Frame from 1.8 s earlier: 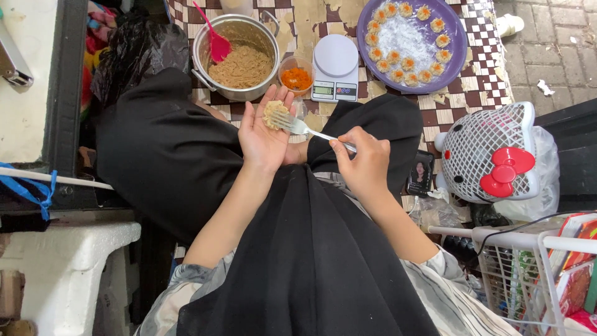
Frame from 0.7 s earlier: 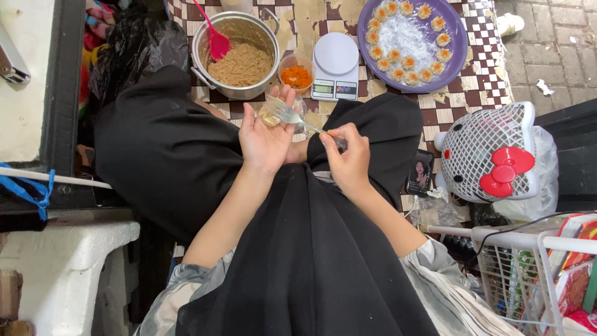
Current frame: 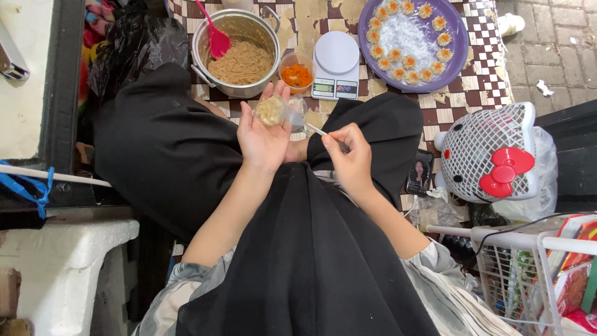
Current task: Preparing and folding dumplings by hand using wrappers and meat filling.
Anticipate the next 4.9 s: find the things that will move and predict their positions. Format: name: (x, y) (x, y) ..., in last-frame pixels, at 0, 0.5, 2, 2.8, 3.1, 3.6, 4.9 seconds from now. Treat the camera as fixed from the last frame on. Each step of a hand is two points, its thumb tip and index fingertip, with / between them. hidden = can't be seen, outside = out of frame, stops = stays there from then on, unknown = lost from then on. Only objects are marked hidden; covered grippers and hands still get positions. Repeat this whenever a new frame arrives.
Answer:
metal fork: (311, 127) (309, 132) (318, 131) (317, 131) (322, 126) (314, 136) (255, 51)
pleated dumpling: (271, 111) (272, 118) (277, 130) (281, 131) (278, 130) (275, 126) (253, 96)
left hand: (240, 100)/(270, 84) (244, 98)/(272, 83) (254, 100)/(274, 85) (258, 99)/(282, 86) (260, 102)/(279, 85) (266, 108)/(269, 84) (242, 85)/(247, 86)
right hand: (323, 137)/(329, 138) (321, 143)/(325, 143) (347, 142)/(351, 141) (346, 141)/(348, 139) (348, 136)/(351, 134) (332, 144)/(341, 144) (289, 33)/(288, 35)

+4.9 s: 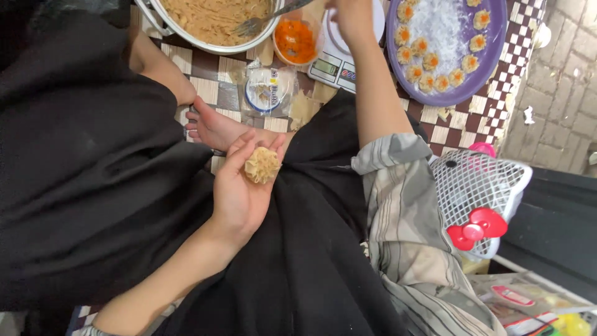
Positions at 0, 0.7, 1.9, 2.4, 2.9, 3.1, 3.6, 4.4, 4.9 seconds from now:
metal fork: (275, 14) (290, 46) stops
pleated dumpling: (262, 165) (275, 157) (280, 155) (284, 156) (288, 155) (296, 158) (289, 170) (290, 167) (293, 162)
pinch of grated carrot: hidden hidden hidden hidden hidden hidden hidden (322, 130) (300, 162)
left hand: (248, 145)/(254, 132) (256, 141)/(276, 131) (263, 138)/(282, 130) (266, 139)/(285, 131) (271, 139)/(288, 130) (276, 141)/(293, 133) (260, 153)/(284, 139) (260, 151)/(286, 132) (264, 148)/(289, 129)
right hand: outside (290, 53)/(291, 49) (279, 60)/(281, 56) (285, 66)/(286, 65) (288, 61)/(289, 62) (307, 68)/(306, 62) (330, 70)/(328, 69) (325, 130)/(329, 127) (306, 163)/(307, 158)

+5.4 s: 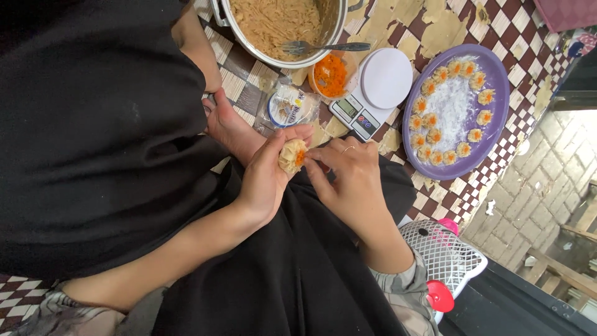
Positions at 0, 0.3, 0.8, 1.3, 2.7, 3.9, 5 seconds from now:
pleated dumpling: (293, 156) (296, 157) (300, 157) (301, 159) (301, 157) (298, 160) (291, 168)
pinch of grated carrot: (299, 157) (301, 157) (305, 158) (304, 161) (303, 158) (301, 162) (290, 173)
left hand: (279, 130)/(304, 122) (278, 128)/(308, 122) (275, 123)/(315, 122) (276, 124)/(316, 122) (272, 121)/(316, 121) (272, 121)/(314, 122) (281, 123)/(314, 112)
right hand: (304, 159)/(307, 159) (301, 159)/(309, 158) (324, 169)/(306, 160) (324, 169)/(305, 156) (321, 169)/(302, 155) (332, 173)/(309, 164) (313, 210)/(301, 157)

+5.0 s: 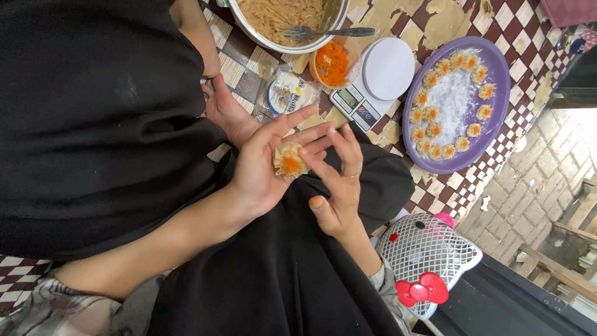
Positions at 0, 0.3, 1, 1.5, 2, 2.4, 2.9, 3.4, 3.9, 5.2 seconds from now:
pleated dumpling: (291, 161) (292, 160) (292, 155) (293, 154) (297, 153) (297, 156) (308, 151) (325, 142) (450, 124) (443, 105)
pinch of grated carrot: (290, 165) (291, 163) (292, 158) (295, 155) (298, 151) (298, 157) (313, 151) hidden hidden (445, 105)
left hand: (283, 113)/(316, 103) (291, 119)/(318, 104) (292, 123)/(308, 92) (285, 113)/(314, 92) (286, 112)/(328, 110) (285, 112)/(329, 115) (286, 112)/(320, 104) (286, 122)/(299, 115) (270, 113)/(310, 105) (278, 87)/(281, 86)
right hand: (314, 203)/(302, 149) (317, 199)/(314, 142) (293, 197)/(326, 140) (295, 182)/(340, 140) (296, 168)/(352, 135) (298, 166)/(349, 133) (292, 170)/(322, 125) (313, 153)/(324, 127) (449, 120)/(454, 119) (479, 89)/(473, 85)

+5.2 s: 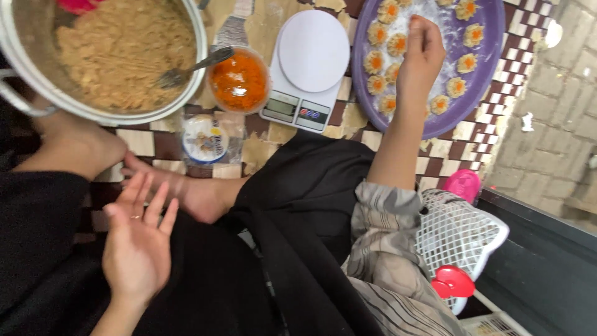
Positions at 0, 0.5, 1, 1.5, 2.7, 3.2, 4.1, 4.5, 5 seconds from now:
plastic wrapper packet: (212, 139) (212, 139) (211, 142) (213, 143) (215, 154) (214, 156) (197, 160) stops
thin stack of round wrappers: hidden hidden hidden hidden hidden (226, 128) (184, 147) (184, 140) (184, 145)
left hand: (108, 210)/(141, 177) (184, 200)/(185, 190) (188, 150)/(175, 136) (187, 148)/(174, 139) (167, 154)/(163, 147) (169, 157)/(162, 147) (156, 148)/(159, 135) (170, 149)/(165, 134) (171, 155)/(168, 137)
right hand: (413, 28)/(407, 22) (250, 151)/(247, 147) (239, 142)/(236, 132) (232, 142)/(230, 135) (222, 148)/(218, 142) (241, 137)/(238, 124) (204, 156)/(204, 131) (183, 170)/(185, 149) (195, 166)/(190, 157)

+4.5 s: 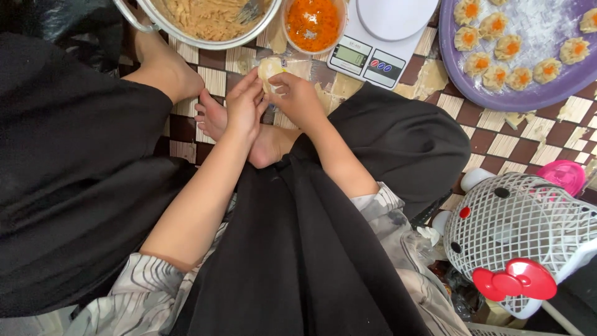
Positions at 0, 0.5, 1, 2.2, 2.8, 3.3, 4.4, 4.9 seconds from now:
left hand: (258, 80)/(256, 68) (259, 82)/(258, 69) (259, 81)/(257, 68) (268, 93)/(253, 69) (263, 94)/(256, 70) (256, 91)/(249, 72) (261, 84)/(258, 69) (263, 83)/(259, 69)
right hand: (266, 98)/(271, 81) (276, 97)/(273, 87) (276, 97)/(273, 91) (269, 91)/(272, 81) (282, 80)/(287, 71) (306, 75)/(307, 47) (275, 91)/(274, 78) (277, 91)/(274, 80)

